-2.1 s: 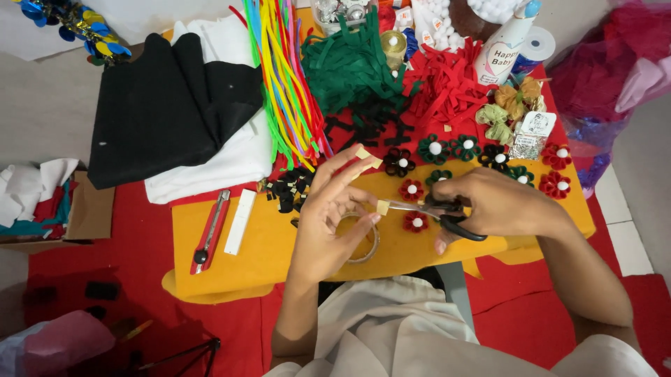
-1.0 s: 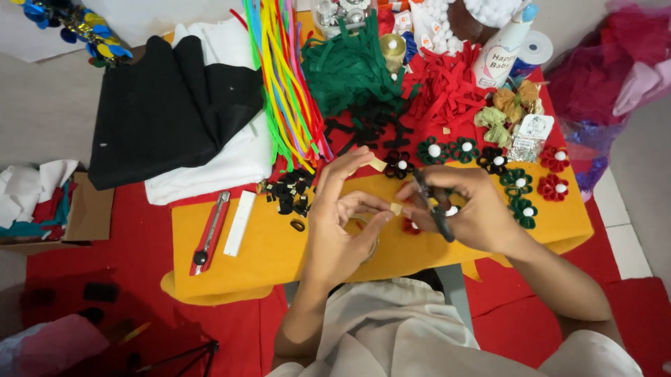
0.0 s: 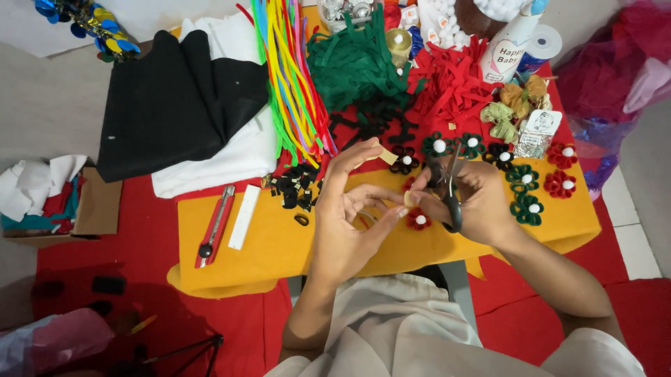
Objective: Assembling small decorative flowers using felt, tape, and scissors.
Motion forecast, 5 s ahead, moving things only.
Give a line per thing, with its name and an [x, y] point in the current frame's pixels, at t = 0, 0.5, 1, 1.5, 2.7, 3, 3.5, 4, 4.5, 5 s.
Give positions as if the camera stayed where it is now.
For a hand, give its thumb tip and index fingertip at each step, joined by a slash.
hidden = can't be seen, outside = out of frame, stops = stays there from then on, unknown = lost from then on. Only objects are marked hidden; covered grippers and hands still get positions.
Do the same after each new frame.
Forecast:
black-handled scissors: [451, 188] [470, 195] [451, 201] [443, 201] [445, 195] [416, 206] [415, 208] [415, 202] [380, 221] [360, 227]
long strip of beige tape: [387, 156] [383, 155] [372, 150] [370, 152] [376, 154] [411, 155] [408, 159] [390, 150] [356, 157] [310, 172]
small piece of beige tape: [410, 199] [409, 193] [402, 187] [398, 191] [402, 201] [413, 222] [405, 221] hidden hidden hidden
left hand: [403, 204]/[381, 154] [400, 197]/[373, 161] [394, 194]/[361, 158] [391, 196]/[359, 161] [397, 205]/[364, 148] [417, 244]/[397, 148] [369, 195]/[406, 171] [359, 194]/[387, 162] [313, 194]/[328, 146] [263, 211]/[278, 161]
right hand: [411, 193]/[419, 191] [430, 214]/[436, 184] [441, 239]/[474, 216] [464, 214]/[474, 207] [451, 214]/[486, 210] [441, 212]/[455, 207] [409, 230]/[439, 216] [428, 220]/[439, 216] [398, 246]/[395, 204] [381, 241]/[370, 213]

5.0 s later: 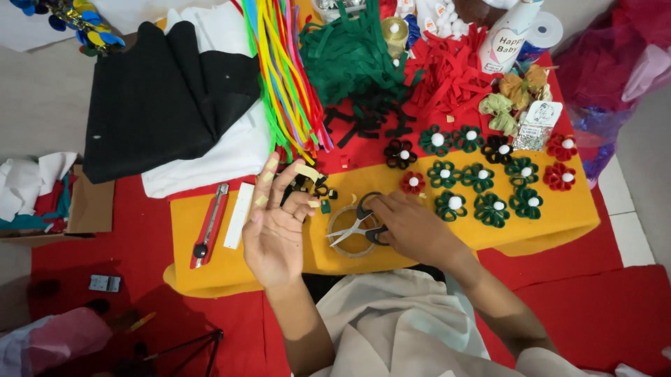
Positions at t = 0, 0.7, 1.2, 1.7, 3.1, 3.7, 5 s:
red felt strip: hidden hidden hidden hidden hidden [463, 85] [367, 188]
long strip of beige tape: [306, 171] [315, 172] [318, 171] [324, 167] [317, 160] [342, 170] [334, 168]
left hand: [258, 213]/[273, 160] [265, 207]/[280, 156] [271, 200]/[284, 154] [286, 200]/[288, 154] [321, 195]/[278, 169] [334, 198]/[292, 168] [359, 199]/[281, 177]
right hand: [380, 238]/[368, 210] [445, 103]/[437, 90] [466, 66]/[488, 69] [419, 63]/[425, 69] [417, 102]/[423, 89] [473, 78]/[472, 79] [376, 192]/[378, 191]

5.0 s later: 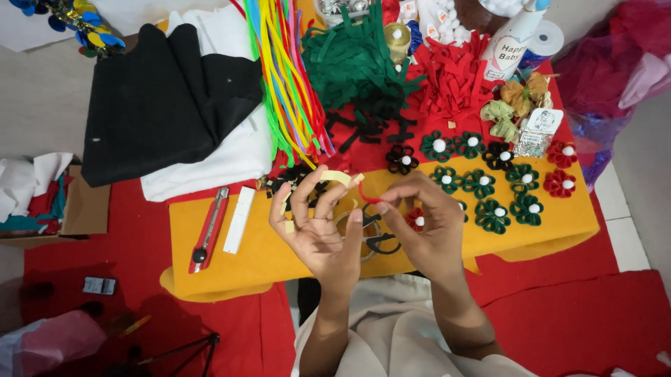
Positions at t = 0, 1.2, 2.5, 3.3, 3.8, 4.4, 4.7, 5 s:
red felt strip: [369, 197] [365, 202] [366, 208] [369, 215] [381, 218] [380, 218] [392, 210] [379, 218]
long strip of beige tape: [337, 177] [340, 182] [345, 185] [346, 171] [335, 171] [344, 172] [355, 184] [357, 193]
left hand: [361, 208]/[283, 186] [365, 209]/[291, 186] [370, 213]/[306, 180] [374, 216]/[309, 176] [382, 221]/[317, 192] [386, 219]/[339, 197] [381, 224]/[335, 197] [376, 222]/[330, 195]
right hand: [378, 201]/[381, 199] [376, 194]/[373, 191] [377, 203]/[377, 204] [379, 208]/[390, 209] [398, 217]/[396, 202] [385, 213]/[386, 213] [396, 203]/[398, 205] [396, 209]/[386, 206]

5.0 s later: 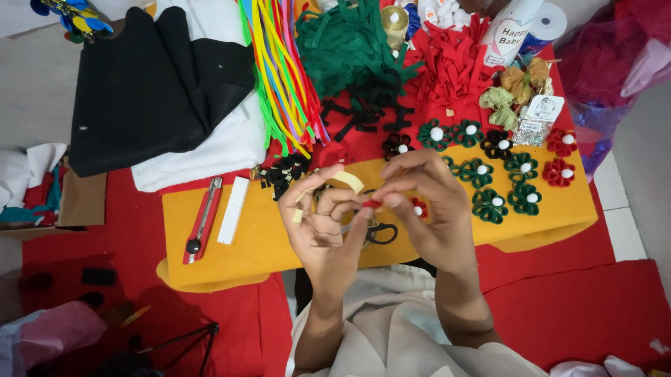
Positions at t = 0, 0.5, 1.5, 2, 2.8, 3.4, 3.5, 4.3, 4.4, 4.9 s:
black-handled scissors: [371, 226] [371, 226] [371, 226] [371, 226] [371, 226] [371, 226] [359, 223] [374, 201] [370, 201] [366, 200]
red felt strip: [371, 204] [363, 207] [378, 199] [372, 170] [379, 172] stops
long strip of beige tape: [349, 179] [338, 184] [341, 196] [329, 182] [350, 167] [357, 189] [354, 182] [354, 159] [354, 162] [354, 168]
left hand: [368, 208]/[321, 181] [360, 210]/[306, 185] [353, 220]/[305, 205] [333, 212]/[295, 191] [339, 203]/[307, 172] [351, 192]/[308, 184] [340, 192]/[306, 184] [359, 223]/[304, 192] [357, 227]/[303, 197] [353, 229]/[302, 204]
right hand: [388, 195]/[379, 192] [377, 210]/[379, 204] [389, 197]/[390, 197] [384, 166]/[381, 169] [386, 168]/[384, 162] [380, 208]/[370, 202] [381, 228]/[369, 211] [357, 227]/[375, 211] [356, 226]/[372, 211] [355, 222]/[370, 211]

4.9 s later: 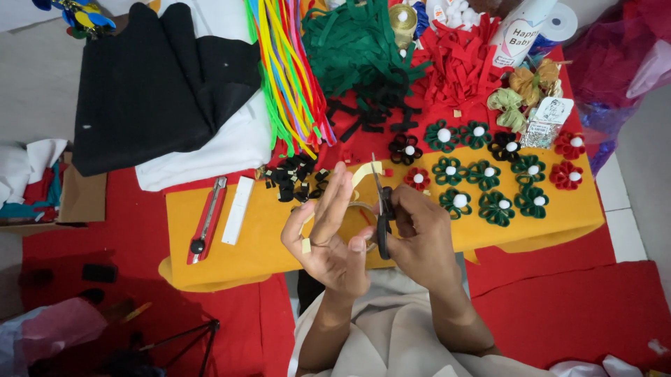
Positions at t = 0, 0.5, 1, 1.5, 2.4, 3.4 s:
black-handled scissors: [382, 204] [383, 205] [385, 209] [367, 218] [378, 234] [384, 210]
long strip of beige tape: [365, 170] [366, 171] [325, 162] [320, 164] [350, 160] [375, 171]
left hand: [363, 232]/[311, 206] [361, 232]/[308, 205] [342, 243]/[277, 204] [330, 253]/[272, 201] [335, 253]/[296, 186] [352, 259]/[312, 194]
right hand: [362, 223]/[378, 212] [363, 218]/[377, 213] [363, 225]/[382, 223] [351, 245]/[371, 242] [373, 255]/[369, 244] [355, 233]/[380, 227]

